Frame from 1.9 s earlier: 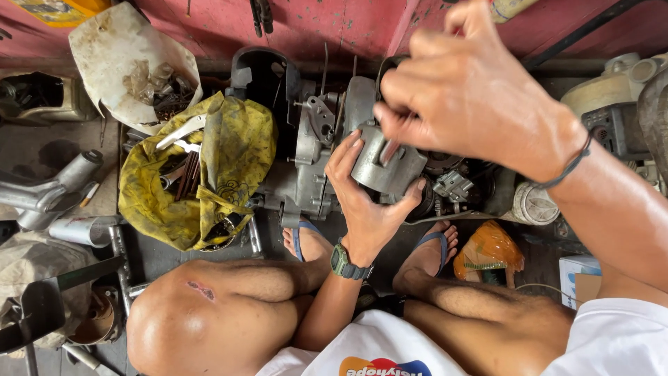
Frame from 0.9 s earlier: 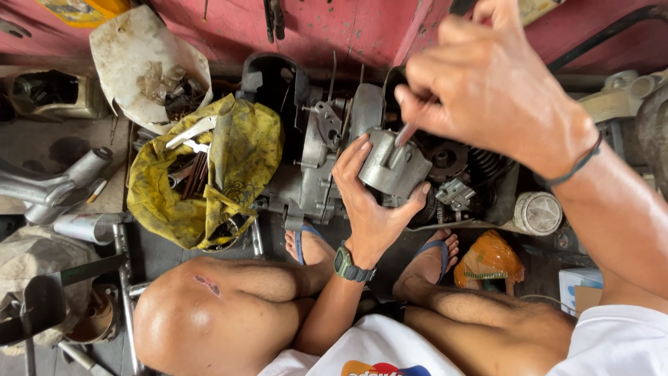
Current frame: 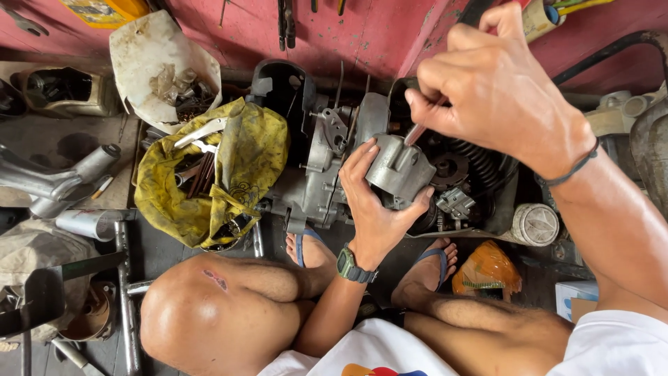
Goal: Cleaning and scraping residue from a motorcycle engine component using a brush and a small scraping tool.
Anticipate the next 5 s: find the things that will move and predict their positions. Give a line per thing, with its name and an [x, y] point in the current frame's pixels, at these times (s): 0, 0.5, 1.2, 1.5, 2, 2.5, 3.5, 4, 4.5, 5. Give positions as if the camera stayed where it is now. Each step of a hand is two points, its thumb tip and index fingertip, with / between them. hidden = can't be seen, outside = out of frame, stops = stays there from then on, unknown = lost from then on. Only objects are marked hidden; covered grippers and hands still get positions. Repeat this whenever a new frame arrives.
thin scraping tool with red handle: [417, 131] [406, 153] [406, 153] [407, 157] [417, 139] [410, 155] [415, 141] [408, 155] [410, 144] [409, 142]
right hand: [415, 88]/[450, 101] [399, 107]/[429, 116] [402, 104]/[432, 115] [402, 110]/[436, 122] [415, 96]/[447, 109] [407, 106]/[441, 122] [411, 99]/[446, 112] [403, 109]/[437, 120] [406, 101]/[439, 112] [406, 96]/[440, 113]

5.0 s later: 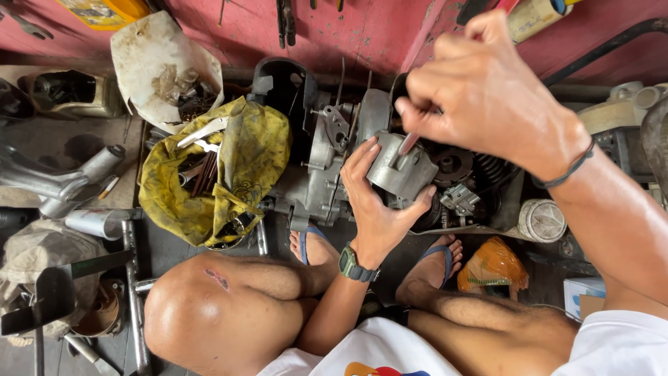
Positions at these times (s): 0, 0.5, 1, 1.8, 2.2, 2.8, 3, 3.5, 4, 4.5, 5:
thin scraping tool with red handle: [410, 140] [410, 153] [413, 146] [415, 140] [426, 127] [413, 147] [411, 152] [409, 156] [434, 123] [423, 132] [441, 118]
right hand: [406, 94]/[441, 111] [403, 107]/[436, 118] [411, 101]/[441, 113] [411, 96]/[440, 107] [423, 84]/[458, 99] [406, 107]/[434, 117] [404, 111]/[437, 120] [399, 115]/[430, 122] [400, 126]/[440, 118] [397, 119]/[435, 123] [415, 100]/[449, 110]

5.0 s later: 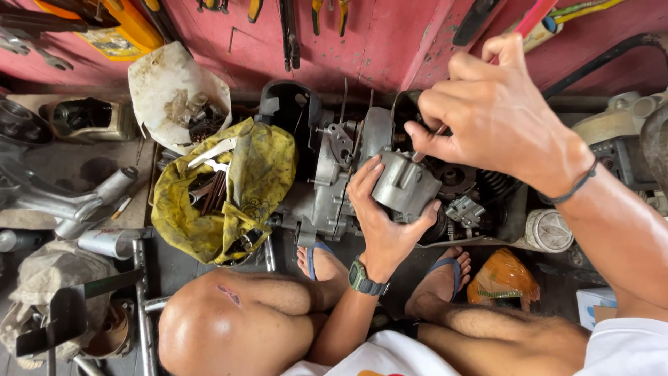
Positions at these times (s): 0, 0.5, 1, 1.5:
thin scraping tool with red handle: [439, 131] [437, 140] [436, 131] [422, 159]
right hand: [414, 115]/[447, 123] [410, 128]/[446, 133] [411, 121]/[446, 122] [407, 132]/[441, 132]

